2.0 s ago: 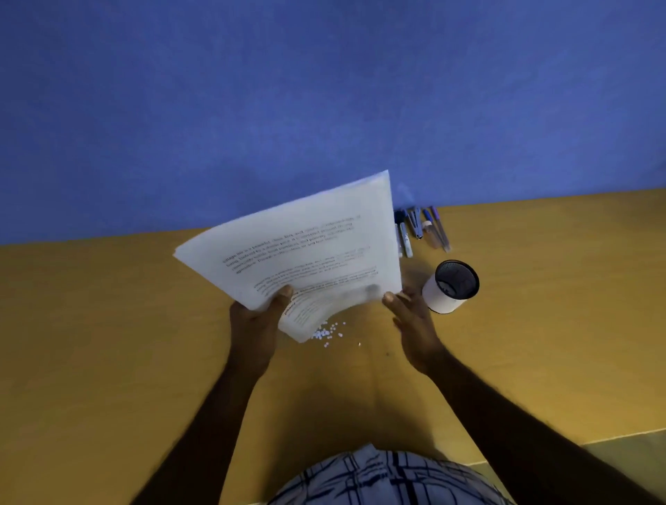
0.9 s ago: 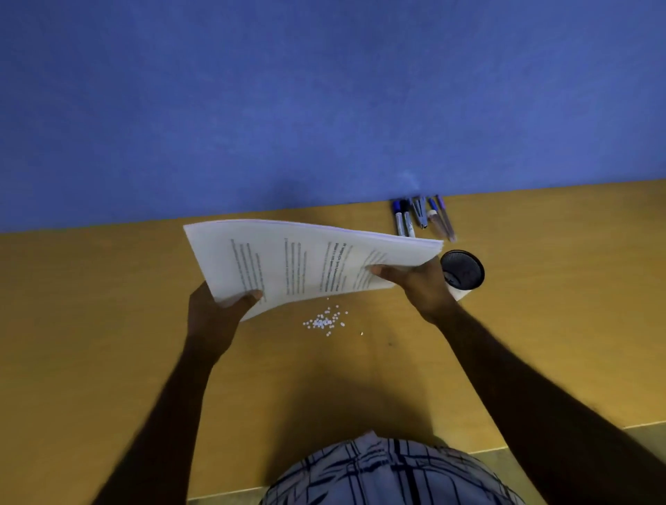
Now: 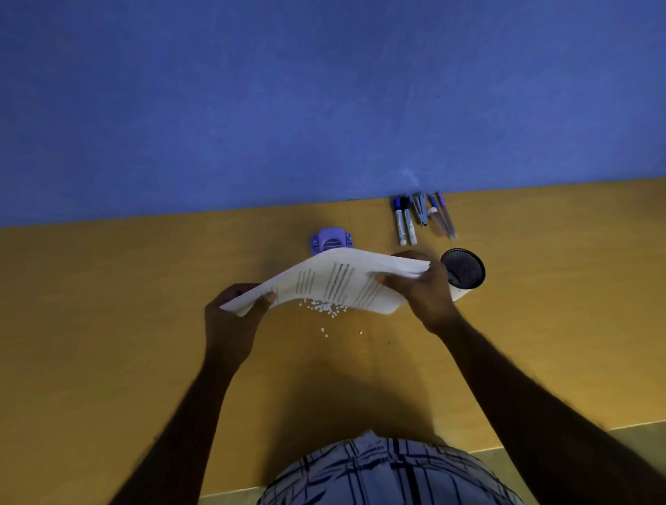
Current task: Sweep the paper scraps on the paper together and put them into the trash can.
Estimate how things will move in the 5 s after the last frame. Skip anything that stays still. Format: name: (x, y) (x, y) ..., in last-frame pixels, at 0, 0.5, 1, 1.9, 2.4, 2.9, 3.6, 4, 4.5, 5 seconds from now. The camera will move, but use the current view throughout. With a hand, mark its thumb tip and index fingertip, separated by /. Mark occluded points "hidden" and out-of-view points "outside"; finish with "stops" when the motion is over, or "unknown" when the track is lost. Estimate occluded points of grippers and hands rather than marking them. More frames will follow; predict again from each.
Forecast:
stack of printed white paper: (325, 279) (320, 273) (323, 234) (351, 236) (286, 284) (226, 328) (214, 334) stops
small white paper scraps: (325, 308) (325, 308) (325, 308) (325, 308) (325, 308) (325, 308) (325, 308) (325, 308) (325, 308) (305, 306)
left hand: (273, 299)/(263, 288) (268, 281)/(259, 272) (278, 201)/(287, 189) (290, 261)/(294, 254) (233, 293)/(234, 280) (174, 342)/(178, 331) (177, 348)/(168, 331) (179, 351)/(163, 332) (190, 338)/(178, 318) (216, 331)/(211, 314)
right hand: (378, 276)/(383, 264) (380, 265)/(385, 251) (373, 236)/(394, 188) (374, 257)/(379, 235) (323, 293)/(324, 272) (269, 330)/(275, 320) (255, 345)/(266, 323) (253, 344)/(266, 322) (271, 286)/(286, 253) (298, 315)/(305, 283)

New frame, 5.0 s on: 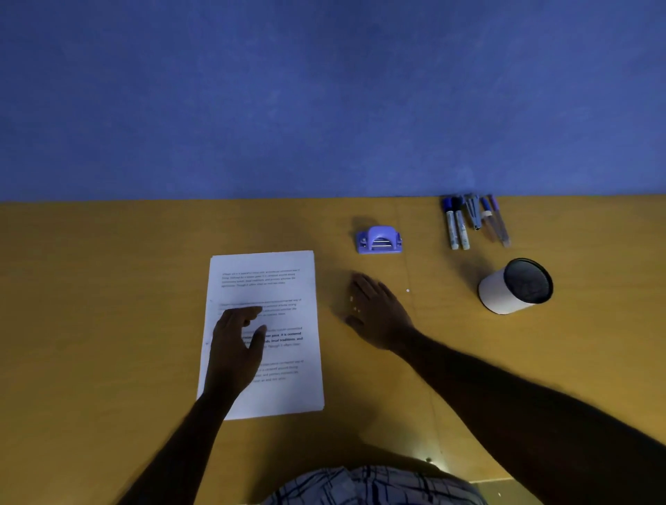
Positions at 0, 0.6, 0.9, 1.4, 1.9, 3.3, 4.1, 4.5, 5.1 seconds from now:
small white paper scraps: (376, 321) (379, 317) (382, 314) (383, 315) (382, 323) (392, 333) (387, 336) stops
left hand: (264, 329)/(259, 310) (355, 333)/(336, 288) (366, 330)/(339, 284) (378, 345)/(362, 297) (389, 365)/(365, 309) (394, 375)/(360, 317) (359, 359)/(323, 319) (368, 369)/(337, 321) (391, 372)/(370, 321)
right hand: (345, 316)/(352, 282) (393, 317)/(410, 276) (384, 320)/(401, 275) (397, 300)/(414, 262) (380, 352)/(375, 306) (381, 371)/(399, 330) (371, 369)/(367, 318) (385, 351)/(404, 305) (407, 361)/(418, 318)

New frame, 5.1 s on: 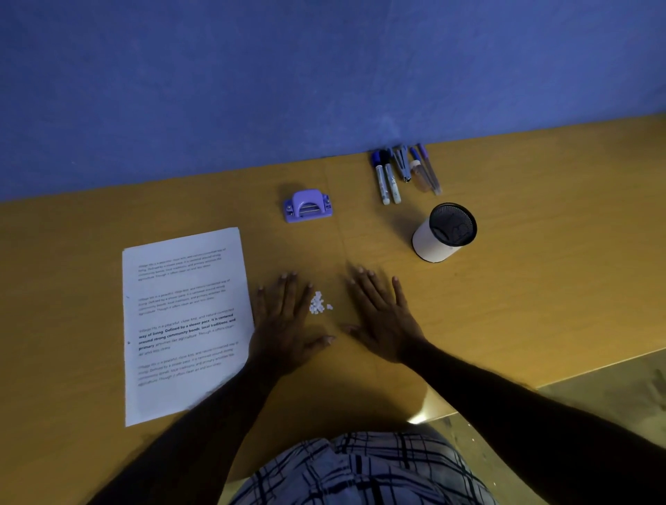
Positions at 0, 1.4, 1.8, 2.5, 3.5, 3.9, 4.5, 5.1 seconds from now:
small white paper scraps: (318, 304) (318, 319) (327, 294) (406, 253) (449, 226) (328, 299) stops
left hand: (331, 338)/(306, 290) (310, 321)/(288, 309) (312, 323)/(288, 307) (375, 302)/(349, 281) (399, 283)/(378, 256) (391, 281)/(368, 256) (367, 286)/(340, 266) (342, 299)/(322, 272)
right hand: (345, 324)/(353, 280) (322, 317)/(320, 311) (338, 289)/(330, 284) (416, 257)/(416, 245) (470, 213)/(465, 206) (480, 204)/(469, 199) (473, 218)/(462, 207) (458, 224)/(449, 212)

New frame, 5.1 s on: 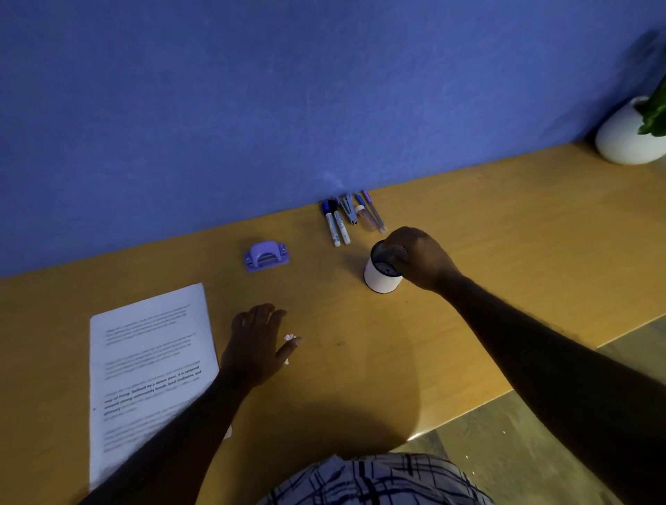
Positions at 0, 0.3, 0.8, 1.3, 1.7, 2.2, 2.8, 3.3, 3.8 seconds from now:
small white paper scraps: (289, 338) (289, 338) (289, 338) (290, 338) (288, 338) (287, 345) (284, 341) (315, 294) (395, 246)
left hand: (299, 337)/(281, 314) (282, 361)/(268, 337) (282, 364)/(271, 348) (285, 363)/(284, 354) (283, 359)/(283, 361) (283, 357)/(282, 356) (271, 343)/(272, 343) (310, 290)/(315, 290) (391, 243)/(390, 242)
right hand: (392, 257)/(384, 247) (350, 301)/(341, 288) (315, 348)/(310, 331) (306, 345)/(302, 327) (298, 346)/(293, 325) (291, 340)/(287, 334) (292, 330)/(293, 331) (322, 291)/(314, 298) (402, 248)/(396, 251)

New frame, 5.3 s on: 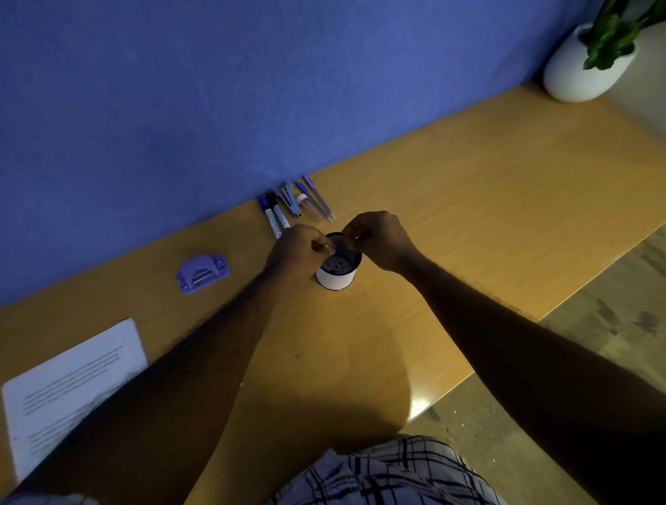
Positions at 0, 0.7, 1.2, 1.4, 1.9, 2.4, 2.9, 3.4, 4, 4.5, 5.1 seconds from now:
small white paper scraps: (337, 248) (338, 250) (240, 364) (240, 364) (240, 364) (240, 364) (240, 364) (241, 376) (255, 348) (286, 312) (340, 246)
left hand: (331, 251)/(328, 243) (335, 257)/(335, 237) (328, 254)/(334, 236) (316, 255)/(321, 232) (236, 351)/(224, 318) (235, 396)/(197, 365) (241, 381)/(176, 350) (235, 378)/(167, 349) (227, 369)/(209, 351) (261, 328)/(262, 344) (326, 249)/(334, 240)
right hand: (354, 241)/(346, 232) (349, 245)/(337, 236) (350, 242)/(337, 234) (354, 244)/(342, 238) (287, 313)/(276, 283) (271, 370)/(257, 332) (266, 378)/(256, 338) (251, 403)/(241, 361) (276, 355)/(266, 330) (293, 325)/(280, 313) (359, 248)/(350, 248)

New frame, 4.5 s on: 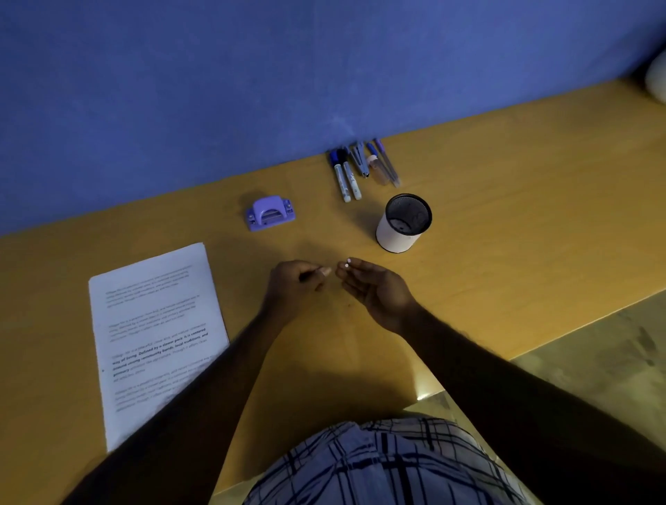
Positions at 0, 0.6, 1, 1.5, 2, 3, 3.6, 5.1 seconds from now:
small white paper scraps: (343, 264) (405, 211) (404, 208) (301, 298) (301, 298) (301, 298) (300, 299) (310, 278)
left hand: (326, 270)/(325, 285) (399, 206)/(407, 200) (403, 206)/(408, 197) (397, 202)/(408, 190) (387, 190)/(392, 196) (271, 270)/(288, 264) (299, 346)/(285, 307) (295, 280)/(309, 279)
right hand: (356, 274)/(344, 260) (432, 211)/(422, 210) (431, 201)/(419, 195) (434, 208)/(429, 191) (422, 208)/(422, 187) (332, 292)/(327, 272) (310, 328)/(308, 289) (334, 285)/(323, 272)

